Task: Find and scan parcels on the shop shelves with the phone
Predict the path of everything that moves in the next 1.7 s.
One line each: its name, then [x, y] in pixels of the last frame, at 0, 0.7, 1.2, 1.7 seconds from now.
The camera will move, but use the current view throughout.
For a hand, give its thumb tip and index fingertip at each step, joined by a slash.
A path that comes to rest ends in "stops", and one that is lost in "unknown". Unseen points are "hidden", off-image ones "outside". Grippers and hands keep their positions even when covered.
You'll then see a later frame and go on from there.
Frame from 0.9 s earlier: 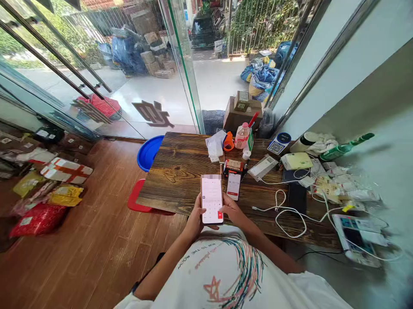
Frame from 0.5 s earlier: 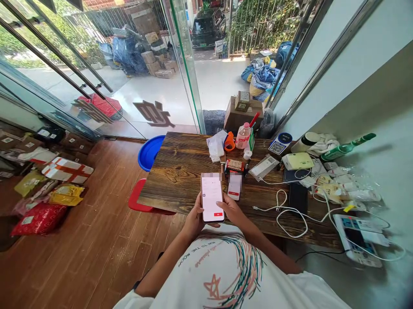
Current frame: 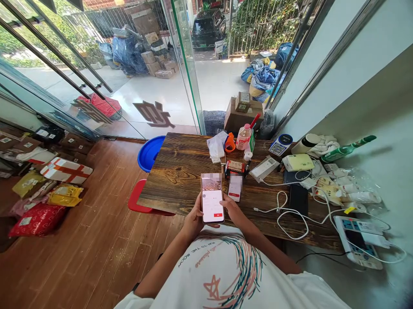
left hand: [204, 216]/[205, 190] [208, 214]/[210, 190] [208, 197]/[211, 190] unknown
right hand: [219, 203]/[212, 196] [224, 188]/[219, 196] [226, 192]/[216, 194] [227, 193]/[213, 190]

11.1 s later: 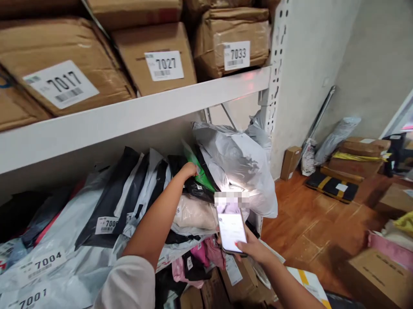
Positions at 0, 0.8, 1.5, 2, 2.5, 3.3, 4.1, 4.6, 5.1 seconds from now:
smartphone with lit screen: [230, 225] [230, 186] [230, 194] [223, 201] [225, 193] [229, 201] [231, 195] [227, 212] [235, 205]
green box in clear plastic bag: [200, 172] [199, 174] [199, 176] [198, 180] [196, 185] [194, 189] [199, 202] stops
flat black mailer with number label: [191, 185] [191, 187] [191, 189] [212, 220] [212, 220] [212, 220] hidden hidden hidden
right hand: [234, 247]/[222, 221] [242, 205]/[225, 201] [243, 211]/[226, 205] [227, 209]/[214, 206] [229, 198]/[223, 205] [243, 200]/[219, 204] [242, 195]/[229, 208] [242, 211]/[221, 198] [247, 194]/[227, 192]

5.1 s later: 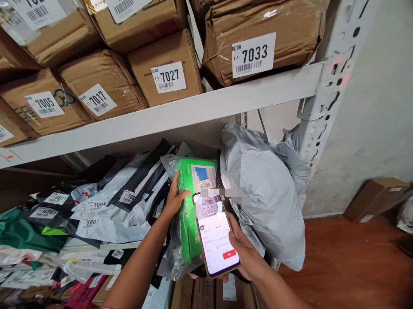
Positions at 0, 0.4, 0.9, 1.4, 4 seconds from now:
smartphone with lit screen: [216, 233] [216, 236] [215, 235] [214, 232] [204, 236]
green box in clear plastic bag: [196, 209] [194, 210] [194, 210] [196, 207] [205, 190]
right hand: [228, 230]/[218, 213] [229, 233]/[217, 216] [225, 245]/[219, 213] [217, 237]/[214, 221] [212, 267]/[203, 226]

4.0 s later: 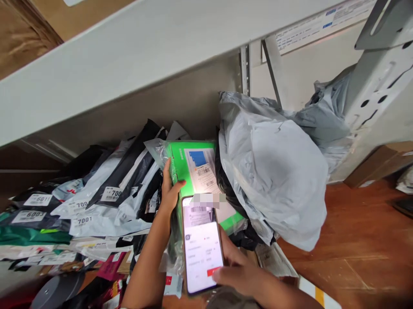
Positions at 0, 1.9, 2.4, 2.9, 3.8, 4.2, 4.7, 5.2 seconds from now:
smartphone with lit screen: [203, 244] [224, 258] [236, 198] [237, 202] [194, 208] [199, 196] [198, 197] [195, 207]
green box in clear plastic bag: [199, 185] [180, 197] [200, 202] outside stops
plump black parcel with shipping label: [225, 182] [213, 181] [219, 182] [184, 173] [160, 169] [160, 169] [160, 169] [165, 172]
left hand: [183, 181]/[171, 160] [218, 152]/[215, 149] [234, 156]/[228, 156] [162, 169]/[165, 173] [212, 222]/[201, 193] [214, 218]/[202, 188] [212, 217]/[203, 189] [210, 218]/[203, 191]
right hand: [215, 287]/[201, 229] [247, 262]/[201, 265] [229, 228]/[225, 215] [233, 231]/[223, 210] [208, 192]/[184, 200] [211, 182]/[193, 185] [210, 179]/[189, 186] [194, 223]/[202, 180]

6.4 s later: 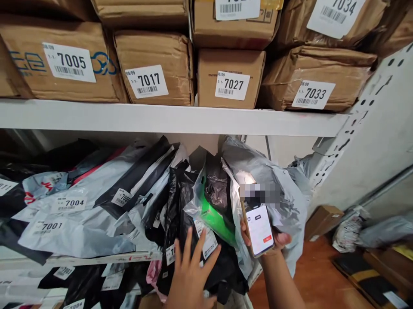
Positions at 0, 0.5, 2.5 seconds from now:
smartphone with lit screen: hidden [257, 224] [265, 232]
plump black parcel with shipping label: [216, 183] [216, 183] [217, 170]
flat black mailer with number label: [195, 236] [193, 205] [191, 201]
left hand: [212, 284]/[220, 245] [202, 215]/[208, 215] [238, 178]/[231, 175]

